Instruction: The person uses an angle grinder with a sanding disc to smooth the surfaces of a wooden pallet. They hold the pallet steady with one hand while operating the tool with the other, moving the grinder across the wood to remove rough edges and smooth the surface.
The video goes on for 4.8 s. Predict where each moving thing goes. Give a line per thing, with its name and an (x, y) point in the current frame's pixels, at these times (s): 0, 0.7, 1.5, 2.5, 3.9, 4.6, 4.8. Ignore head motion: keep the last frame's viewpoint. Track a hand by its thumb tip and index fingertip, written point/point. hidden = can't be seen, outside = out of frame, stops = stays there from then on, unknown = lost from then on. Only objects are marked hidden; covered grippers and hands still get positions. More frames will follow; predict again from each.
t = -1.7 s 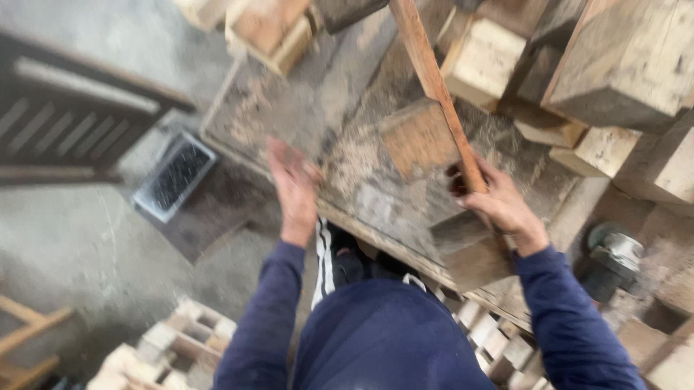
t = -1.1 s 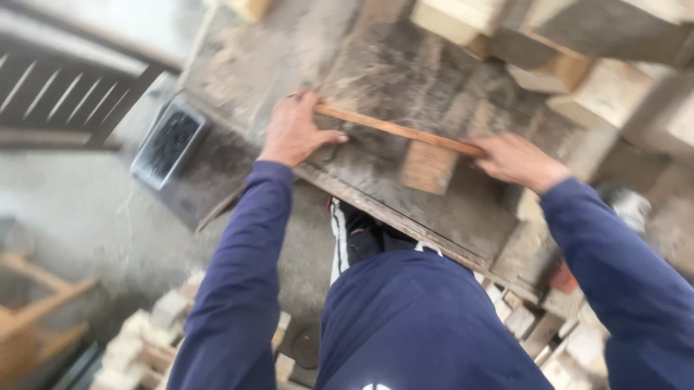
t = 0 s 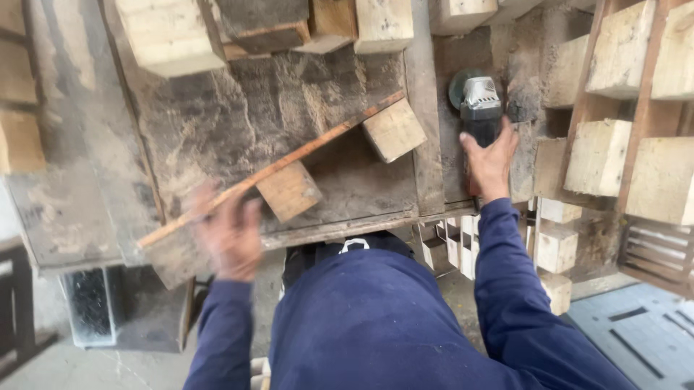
wooden pallet slat with three blocks: (281, 173) (247, 160) (247, 160) (294, 154) (280, 122) (280, 113) (280, 113)
angle grinder with sanding disc: (481, 121) (417, 167) (214, 206) (275, 229) (340, 212) (190, 207) (198, 197)
left hand: (259, 206)/(244, 193) (304, 206)/(298, 183) (185, 270)/(100, 228) (215, 256)/(169, 191) (214, 156)/(178, 126) (203, 309)/(189, 294) (219, 303)/(197, 286)
right hand: (463, 131)/(510, 108) (394, 201)/(405, 182) (166, 250)/(198, 223) (227, 269)/(251, 247) (306, 254)/(322, 230) (153, 248)/(178, 223) (160, 239)/(185, 215)

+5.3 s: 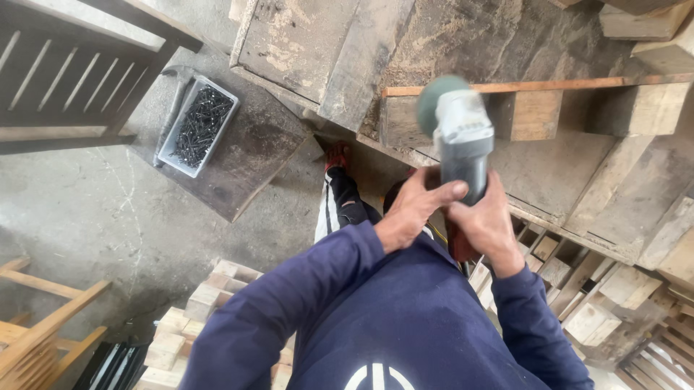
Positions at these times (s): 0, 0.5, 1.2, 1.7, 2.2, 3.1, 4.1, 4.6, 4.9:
angle grinder with sanding disc: (464, 168) (444, 184) (441, 155) (462, 145) (485, 143) (439, 158) (434, 162) (442, 193) (467, 199)
left hand: (466, 190)/(448, 166) (474, 193)/(471, 185) (464, 151)/(464, 151) (486, 153)/(486, 155) (508, 151)/(505, 152) (465, 163)/(465, 161) (463, 175)/(464, 177) (469, 203)/(466, 193) (495, 210)/(489, 199)
right hand: (446, 200)/(471, 169) (447, 241)/(471, 179) (437, 208)/(469, 143) (456, 201)/(492, 142) (472, 200)/(516, 140) (447, 217)/(469, 151) (447, 229)/(465, 164) (459, 251)/(468, 183) (478, 256)/(494, 194)

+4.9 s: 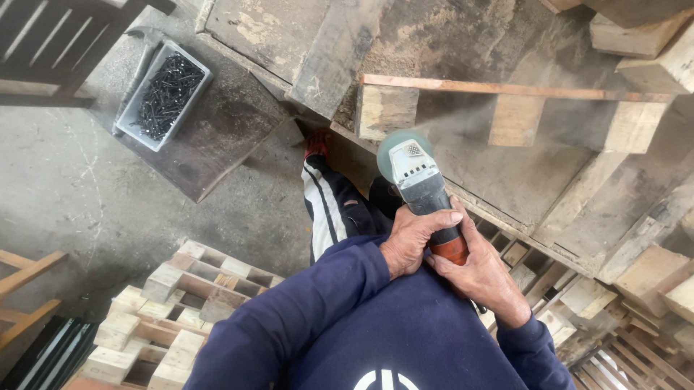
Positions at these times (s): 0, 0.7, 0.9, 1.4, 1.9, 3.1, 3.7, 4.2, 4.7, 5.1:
angle grinder with sanding disc: (427, 199) (431, 189) (418, 179) (428, 162) (440, 160) (409, 168) (433, 147) (496, 152) (533, 153) (497, 136)
left hand: (452, 213)/(449, 201) (453, 202)/(453, 192) (448, 196)/(449, 189) (454, 173)/(452, 174) (467, 173)/(461, 176) (438, 174)/(436, 170) (458, 155)/(456, 151) (521, 162)/(515, 163) (558, 162)/(549, 165) (523, 143)/(515, 142)
right hand: (431, 258)/(455, 197) (425, 245)/(456, 182) (425, 244)/(453, 183) (428, 225)/(458, 164) (435, 220)/(468, 164) (408, 226)/(438, 160) (433, 208)/(463, 141) (491, 210)/(527, 149) (528, 208)/(565, 150) (502, 197)/(527, 129)

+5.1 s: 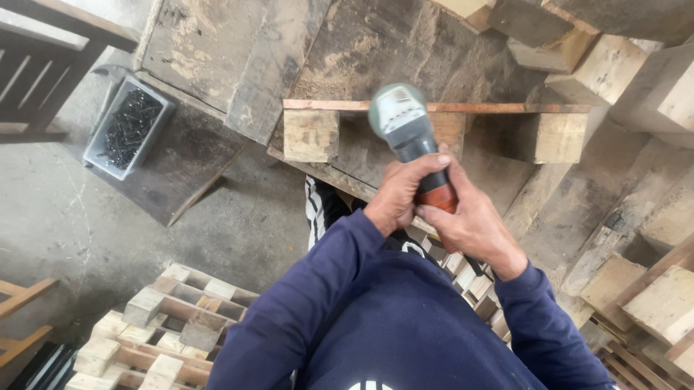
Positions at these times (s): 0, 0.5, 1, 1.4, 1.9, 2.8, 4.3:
angle grinder with sanding disc: (418, 153) (465, 160) (509, 172) (466, 188) (366, 208) (360, 190) (339, 183)
left hand: (440, 159)/(442, 157) (489, 168)/(486, 170) (532, 183)/(524, 184) (491, 199)/(488, 198) (386, 219)/(386, 208) (377, 209)/(383, 207) (358, 200)/(367, 200)
right hand: (421, 212)/(446, 145) (459, 212)/(493, 152) (501, 223)/(536, 172) (462, 244)/(494, 188) (359, 264)/(394, 205) (345, 254)/(389, 201) (330, 247)/(370, 190)

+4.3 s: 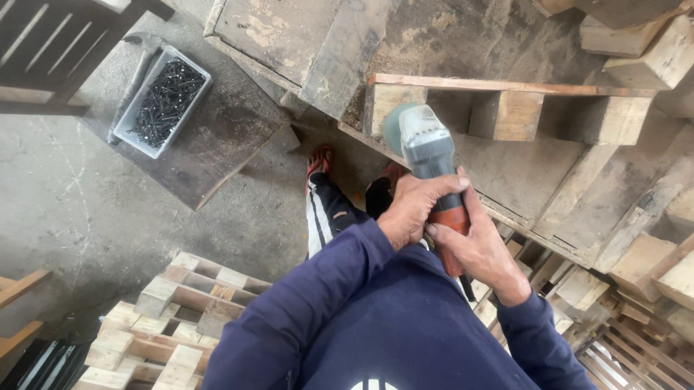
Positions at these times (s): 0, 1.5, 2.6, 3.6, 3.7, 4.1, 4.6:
angle grinder with sanding disc: (434, 169) (451, 160) (425, 207) (527, 214) (531, 209) (519, 224) (528, 226)
left hand: (460, 187)/(457, 187) (476, 169)/(473, 170) (445, 219)/(444, 207) (552, 229)/(540, 219) (556, 221)/(543, 212) (547, 235)/(534, 223) (556, 242)/(540, 227)
right hand: (433, 235)/(464, 177) (444, 216)/(478, 160) (414, 258)/(450, 202) (520, 267)/(554, 214) (527, 261)/(559, 207) (522, 274)/(546, 217) (526, 274)/(550, 224)

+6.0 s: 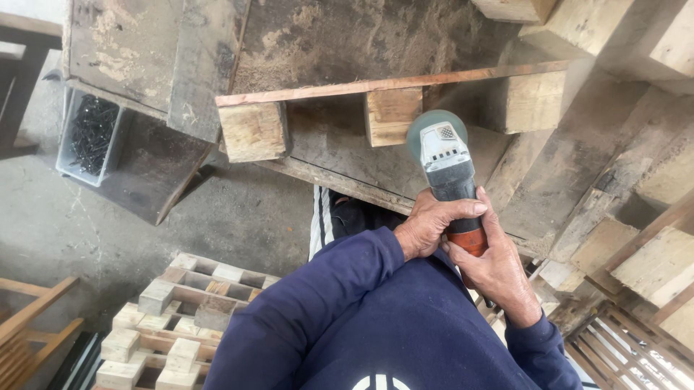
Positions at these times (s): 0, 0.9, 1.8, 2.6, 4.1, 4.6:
angle grinder with sanding disc: (454, 188) (418, 192) (404, 178) (457, 192) (443, 175) (395, 167)
left hand: (478, 204)/(476, 195) (445, 205)/(441, 193) (428, 186)/(428, 178) (482, 208)/(479, 198) (466, 192)/(466, 181) (422, 181)/(422, 170)
right hand: (449, 245)/(486, 187) (422, 249)/(447, 186) (413, 238)/(434, 170) (448, 248)/(489, 194) (437, 235)/(473, 172) (397, 227)/(424, 158)

